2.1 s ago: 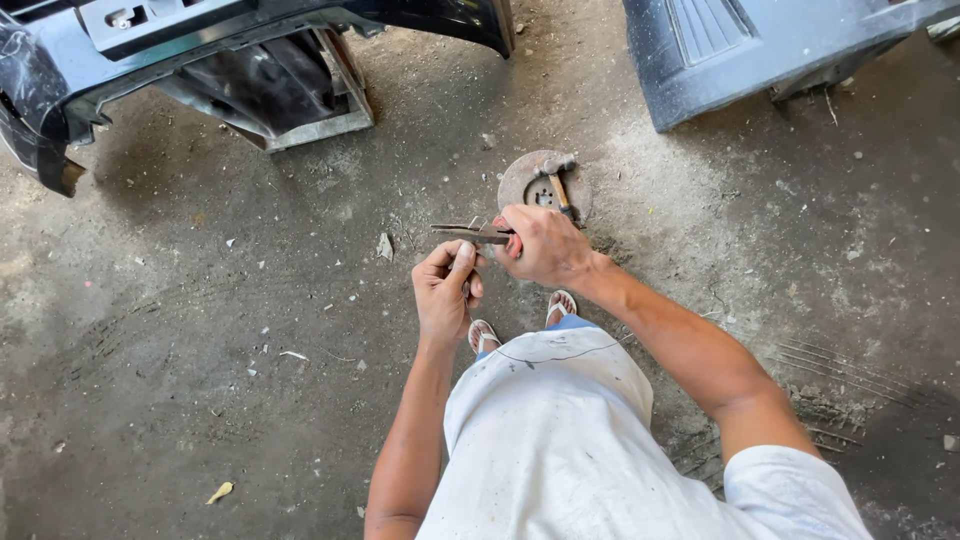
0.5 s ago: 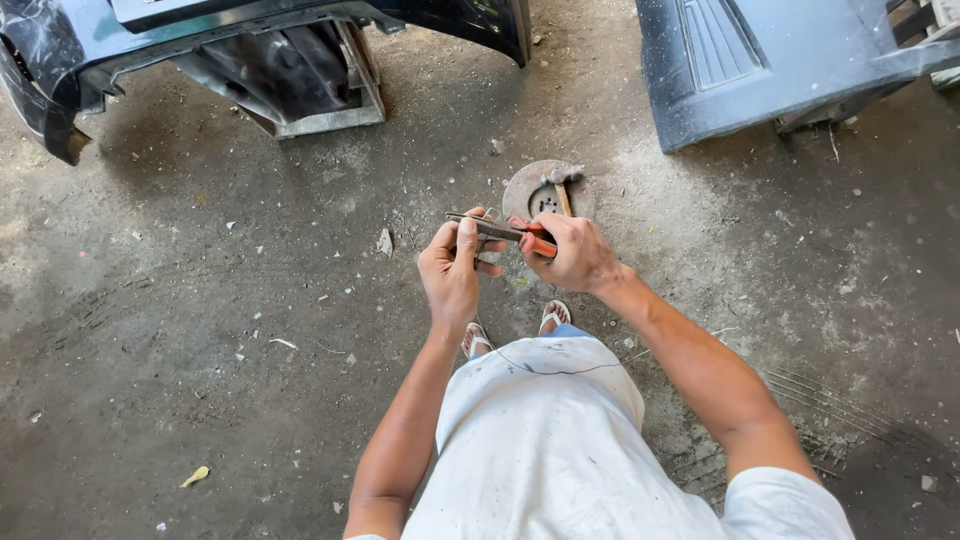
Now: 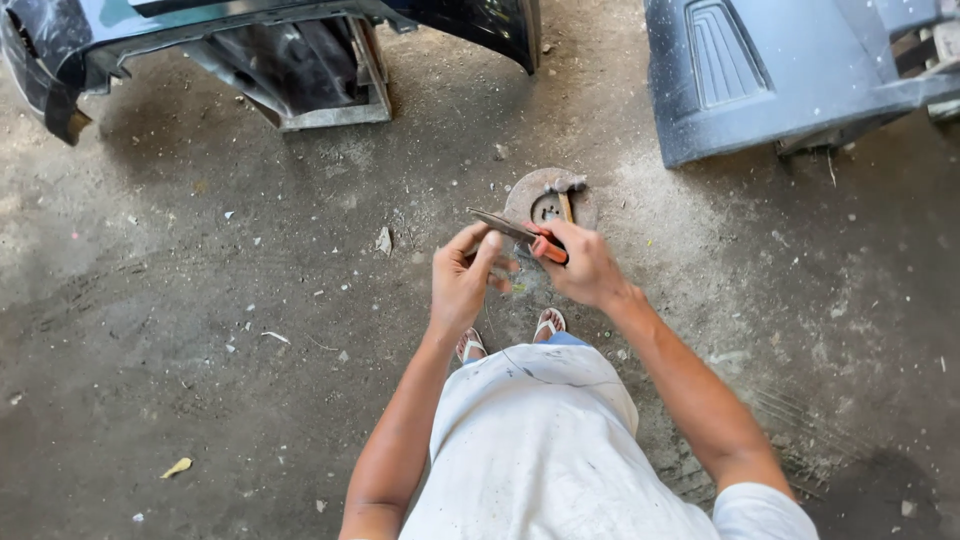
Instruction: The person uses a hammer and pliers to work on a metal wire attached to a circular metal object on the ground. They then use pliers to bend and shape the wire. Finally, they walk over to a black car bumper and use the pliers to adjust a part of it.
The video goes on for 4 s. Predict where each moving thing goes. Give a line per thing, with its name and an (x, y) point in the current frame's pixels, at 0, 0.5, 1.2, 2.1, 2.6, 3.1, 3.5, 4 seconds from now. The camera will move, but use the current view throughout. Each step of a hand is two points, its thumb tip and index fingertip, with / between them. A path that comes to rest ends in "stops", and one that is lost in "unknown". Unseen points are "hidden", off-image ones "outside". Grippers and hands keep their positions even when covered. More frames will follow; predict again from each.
orange-handled long-nose pliers: (526, 237) (521, 262) (514, 261) (517, 262) (516, 276) (517, 284) (508, 299) (572, 307)
thin metal wire: (477, 215) (462, 211) (470, 221) (470, 231) (365, 245) (369, 289) (369, 290) (561, 259)
left hand: (495, 235)/(505, 224) (460, 221)/(468, 218) (466, 229)/(467, 222) (470, 237)/(473, 226) (467, 254)/(474, 242) (473, 264)/(477, 254) (462, 278)/(461, 258) (555, 268)/(561, 251)
right hand: (529, 246)/(537, 236) (531, 286)/(526, 278) (520, 286)/(518, 264) (521, 286)/(515, 260) (515, 304)/(504, 283) (526, 317)/(507, 292) (506, 338)/(492, 310) (552, 345)/(558, 344)

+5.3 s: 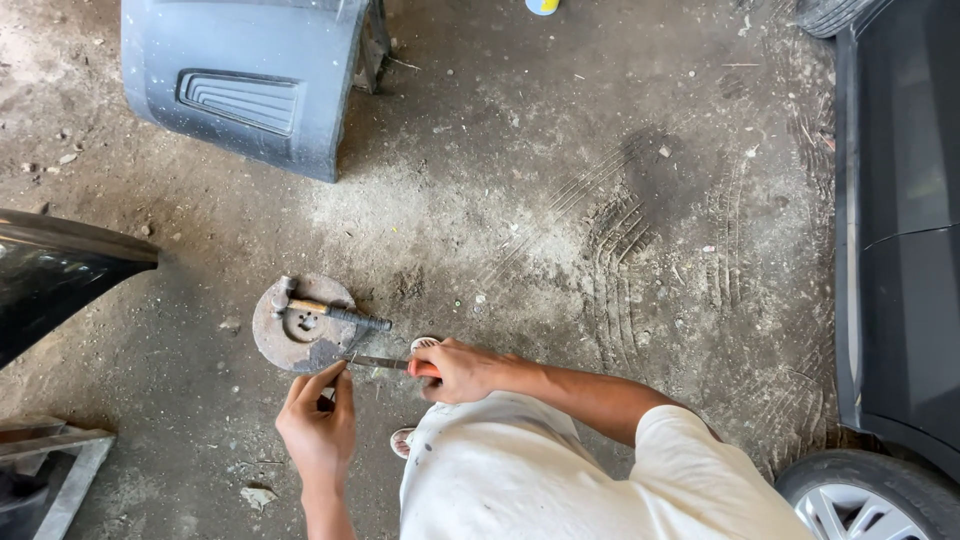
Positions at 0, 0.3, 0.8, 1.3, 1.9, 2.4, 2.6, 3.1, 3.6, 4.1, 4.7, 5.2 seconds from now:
orange-handled long-nose pliers: (399, 364) (391, 380) (390, 382) (374, 398) (356, 416) (330, 452) (327, 463) (305, 485) (314, 465) (309, 461) (303, 479) (302, 497)
thin metal wire: (342, 369) (352, 339) (369, 292) (269, 389) (223, 480) outside outside outside outside outside outside outside
left hand: (343, 374)/(338, 364) (330, 382)/(323, 373) (317, 394)/(312, 381) (341, 407)/(338, 403) (268, 459)/(270, 445) (252, 519)/(248, 501) (260, 526)/(251, 511) (271, 537)/(247, 517) (257, 526)/(236, 511) (242, 530)/(243, 514) (243, 539)/(241, 524) outside/(230, 531)
right hand: (427, 395)/(421, 378) (415, 434)/(420, 409) (417, 397)/(408, 385) (406, 403)/(389, 394) (381, 426)/(389, 420) (358, 456)/(347, 460) (351, 469)/(343, 470) (335, 495)/(323, 499) (336, 479)/(324, 481) (337, 478)/(323, 477) (333, 491)/(313, 490) (339, 507)/(323, 509)

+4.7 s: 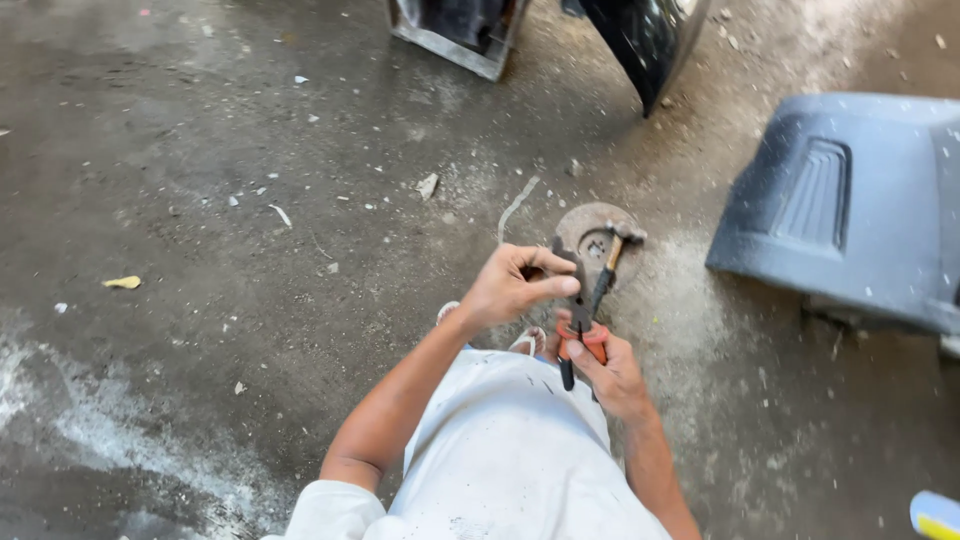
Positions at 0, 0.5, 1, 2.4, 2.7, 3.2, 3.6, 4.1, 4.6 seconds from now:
orange-handled long-nose pliers: (581, 316) (578, 324) (600, 347) (590, 340) (594, 342) (600, 346) (599, 350) stops
thin metal wire: (506, 216) (509, 208) (541, 210) (488, 216) (509, 203) (570, 195) (558, 172) (584, 320) (577, 326)
left hand: (571, 286)/(572, 277) (566, 284)/(575, 273) (561, 334)/(588, 283) (584, 312)/(606, 301) (593, 316)/(609, 304) (600, 326)/(617, 303) (605, 334)/(608, 305) (598, 341)/(605, 309) (592, 336)/(586, 319)
right hand: (572, 346)/(561, 319) (571, 359)/(560, 338) (586, 349)/(599, 323) (569, 360)/(568, 345) (571, 360)/(565, 344) (577, 362)/(573, 353) (577, 367)/(575, 363) (577, 372)/(577, 370) (575, 371)/(576, 372)

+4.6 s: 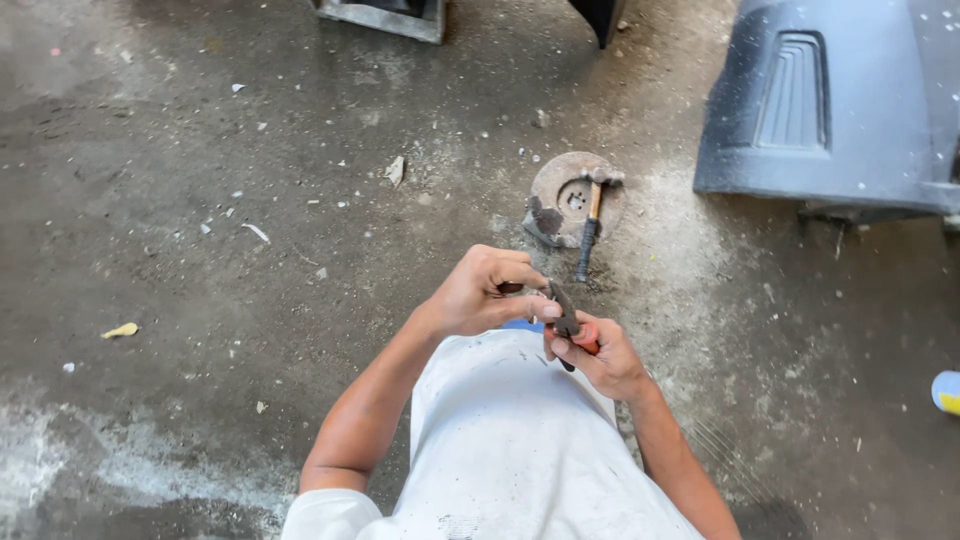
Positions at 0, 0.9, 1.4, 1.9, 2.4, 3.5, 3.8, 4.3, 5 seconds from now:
orange-handled long-nose pliers: (567, 321) (559, 318) (574, 315) (567, 312) (553, 317) (549, 321) (584, 334) (536, 233) (568, 292)
thin metal wire: (537, 305) (473, 175) (597, 290) (519, 233) (516, 307) (568, 208) hidden hidden hidden
left hand: (552, 312)/(545, 294) (543, 316)/(549, 295) (556, 319)/(562, 282) (551, 301)/(544, 288) (532, 308)/(519, 299) (511, 276)/(519, 265) (519, 269)/(530, 259) (520, 304)/(519, 299) (550, 277)/(550, 271)
right hand: (552, 344)/(554, 344) (550, 342)/(539, 329) (557, 336)/(552, 327) (552, 333)/(552, 331) (543, 339)/(543, 337) (546, 353)/(553, 359) (584, 366)/(582, 359) (475, 259)/(479, 249) (569, 310)/(560, 284)

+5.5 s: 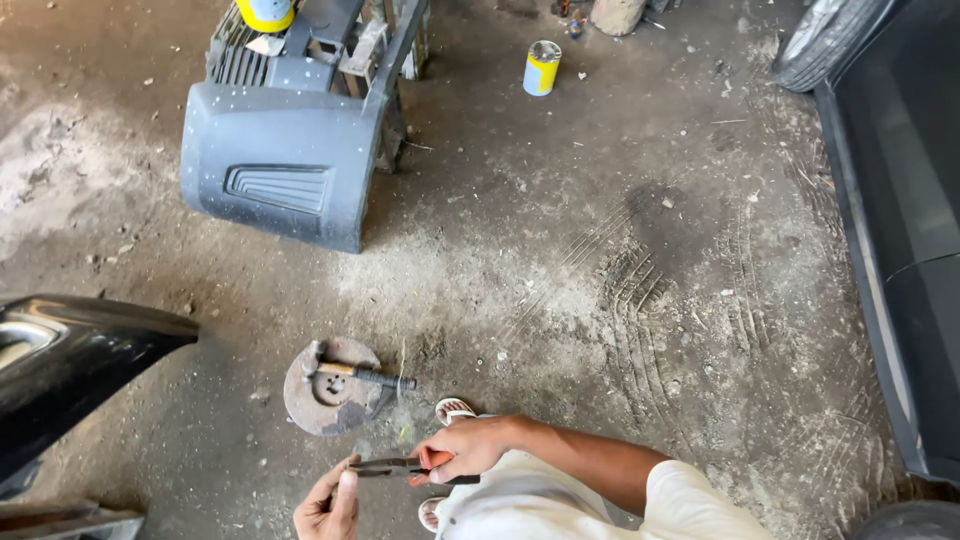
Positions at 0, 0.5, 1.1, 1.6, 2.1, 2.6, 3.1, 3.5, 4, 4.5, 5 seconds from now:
orange-handled long-nose pliers: (411, 467) (415, 448) (418, 439) (414, 447) (409, 451) (406, 444) (404, 406) (410, 437) (394, 468) (375, 483) outside
thin metal wire: (399, 375) (241, 488) (418, 359) (303, 442) (336, 439) (332, 356) outside (263, 478) (262, 511) outside outside
left hand: (352, 476)/(352, 461) (364, 470)/(363, 460) (371, 458)/(373, 454) (369, 460)/(370, 458) (360, 467)/(363, 467) (365, 463)/(356, 453) (348, 466)/(345, 451) (373, 497)/(346, 469) (354, 521)/(330, 509) outside/(309, 537) outside
right hand: (434, 483)/(437, 469) (439, 467)/(442, 456) (433, 460)/(447, 456) (431, 483)/(447, 459) (428, 487)/(436, 470) (424, 482)/(437, 450) (409, 457)/(416, 448) (418, 483)/(412, 467) (417, 500)/(413, 493) (397, 503)/(388, 505) outside

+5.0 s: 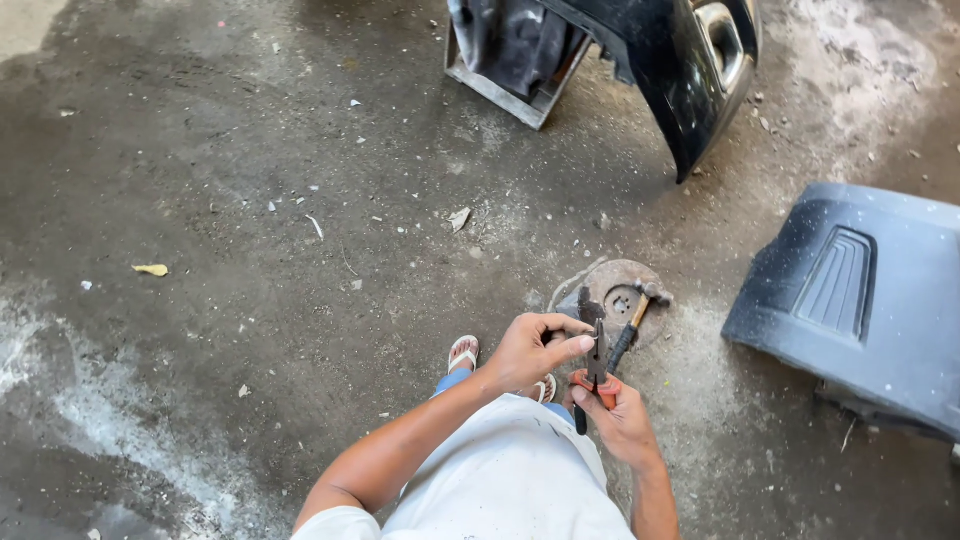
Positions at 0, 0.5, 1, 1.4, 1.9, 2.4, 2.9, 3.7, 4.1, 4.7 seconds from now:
orange-handled long-nose pliers: (595, 370) (484, 333) (405, 219) (349, 87) outside outside outside outside outside outside
thin metal wire: (558, 291) (380, 267) (287, 193) (358, 48) outside outside outside outside outside outside
left hand: (589, 344)/(590, 338) (455, 312)/(458, 303) (377, 199)/(387, 202) (309, 61)/(320, 74) outside outside outside outside outside outside
right hand: (577, 393)/(572, 383) (475, 357)/(472, 359) (408, 242)/(425, 244) (345, 101)/(355, 112) outside outside outside outside outside outside

